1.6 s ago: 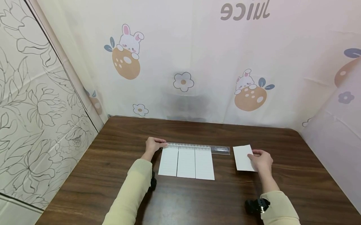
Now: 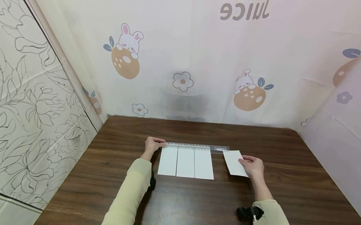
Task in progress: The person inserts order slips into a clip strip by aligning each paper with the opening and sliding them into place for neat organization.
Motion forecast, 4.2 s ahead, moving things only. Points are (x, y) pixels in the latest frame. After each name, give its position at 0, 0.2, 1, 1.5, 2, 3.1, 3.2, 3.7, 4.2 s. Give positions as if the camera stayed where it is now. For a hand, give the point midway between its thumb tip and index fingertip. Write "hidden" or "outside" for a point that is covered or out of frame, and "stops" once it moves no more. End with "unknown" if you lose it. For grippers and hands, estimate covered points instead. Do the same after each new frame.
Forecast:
white paper order slip: (235, 163) (233, 164) (229, 163) (227, 163) (225, 163) (222, 162) stops
right hand: (247, 160) (245, 159) (241, 159) (238, 159) (235, 159) stops

